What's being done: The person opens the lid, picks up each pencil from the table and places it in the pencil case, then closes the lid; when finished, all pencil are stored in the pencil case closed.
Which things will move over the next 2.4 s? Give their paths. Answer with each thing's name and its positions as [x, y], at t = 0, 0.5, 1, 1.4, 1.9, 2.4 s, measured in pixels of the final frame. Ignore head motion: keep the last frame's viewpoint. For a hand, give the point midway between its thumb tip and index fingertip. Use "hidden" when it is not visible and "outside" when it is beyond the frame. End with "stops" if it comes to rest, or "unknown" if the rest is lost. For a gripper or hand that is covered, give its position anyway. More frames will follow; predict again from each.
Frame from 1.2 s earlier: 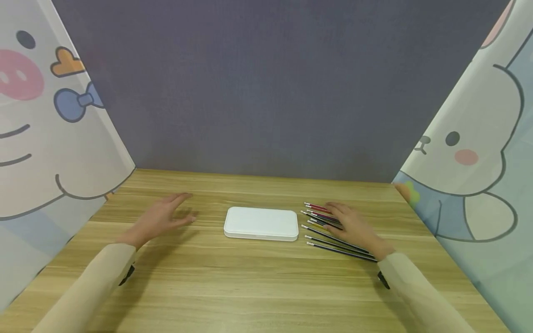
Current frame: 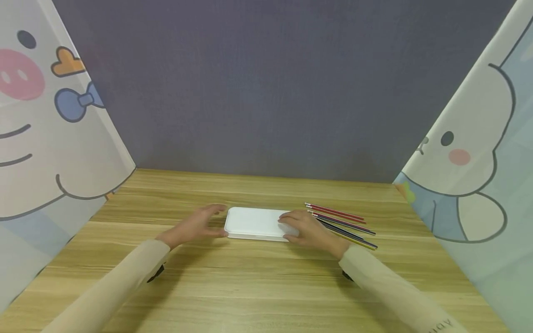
right hand: [281, 233] [265, 237] [260, 238] stops

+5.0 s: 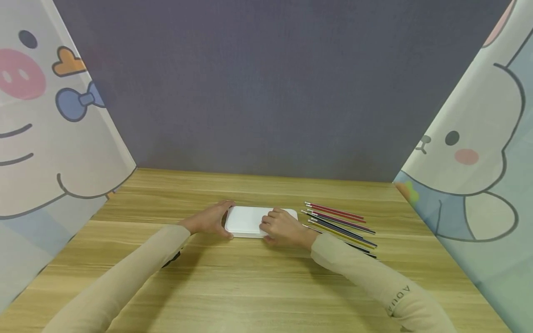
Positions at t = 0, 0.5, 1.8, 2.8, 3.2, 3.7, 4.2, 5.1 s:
right hand: [263, 237] [262, 236] [262, 236] [263, 228] [264, 219] [265, 201] [265, 187] [266, 180]

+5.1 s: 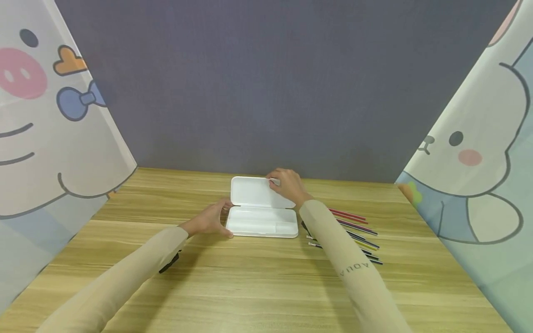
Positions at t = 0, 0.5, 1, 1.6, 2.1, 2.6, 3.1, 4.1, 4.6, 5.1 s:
dark blue pencil: hidden hidden hidden [338, 240] [338, 240] [338, 240] [339, 239] [337, 235] [323, 223] [301, 215]
right hand: [267, 181] [267, 181] [266, 183] [287, 187] [308, 212] [324, 234] [329, 241] [329, 237] [313, 225] [291, 218]

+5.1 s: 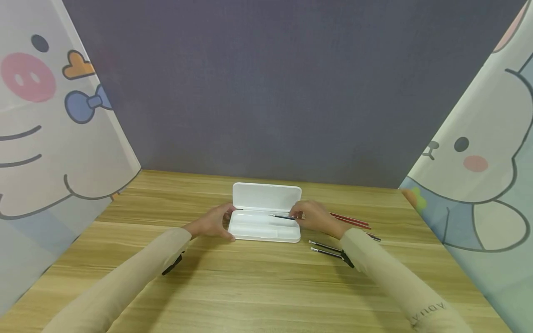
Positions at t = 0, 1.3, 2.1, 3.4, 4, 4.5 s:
dark blue pencil: [303, 219] [265, 221] stops
right hand: [293, 222] [255, 223] [259, 220] [322, 239] [334, 254] [335, 254]

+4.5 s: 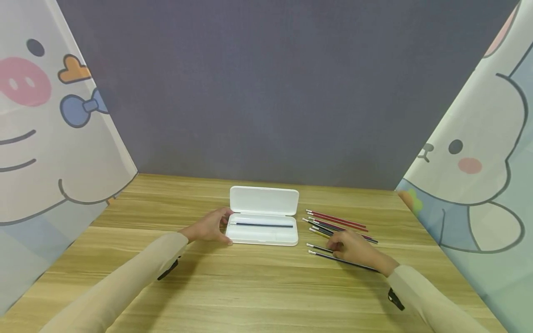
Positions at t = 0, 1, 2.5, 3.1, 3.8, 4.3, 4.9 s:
black pencil: [342, 254] [323, 233] [266, 223] [262, 224] stops
right hand: [333, 257] [313, 236] [256, 225] [251, 228] [256, 228] [275, 232] [308, 245]

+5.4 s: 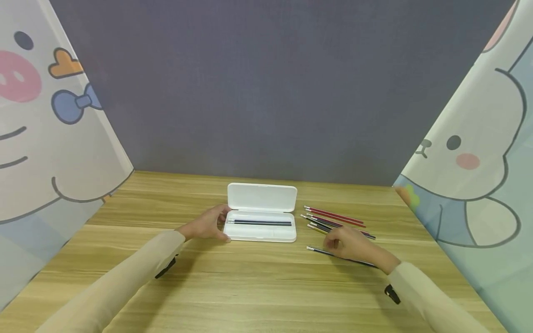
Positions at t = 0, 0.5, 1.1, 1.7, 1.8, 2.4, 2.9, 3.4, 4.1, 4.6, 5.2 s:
dark blue pencil: [343, 257] [344, 257] [339, 248] [311, 228] [305, 226] [276, 220] [261, 219] stops
right hand: [330, 254] [336, 261] [331, 251] [303, 231] [297, 229] [266, 223] [251, 221] [251, 221] [251, 221] [264, 222] [297, 228]

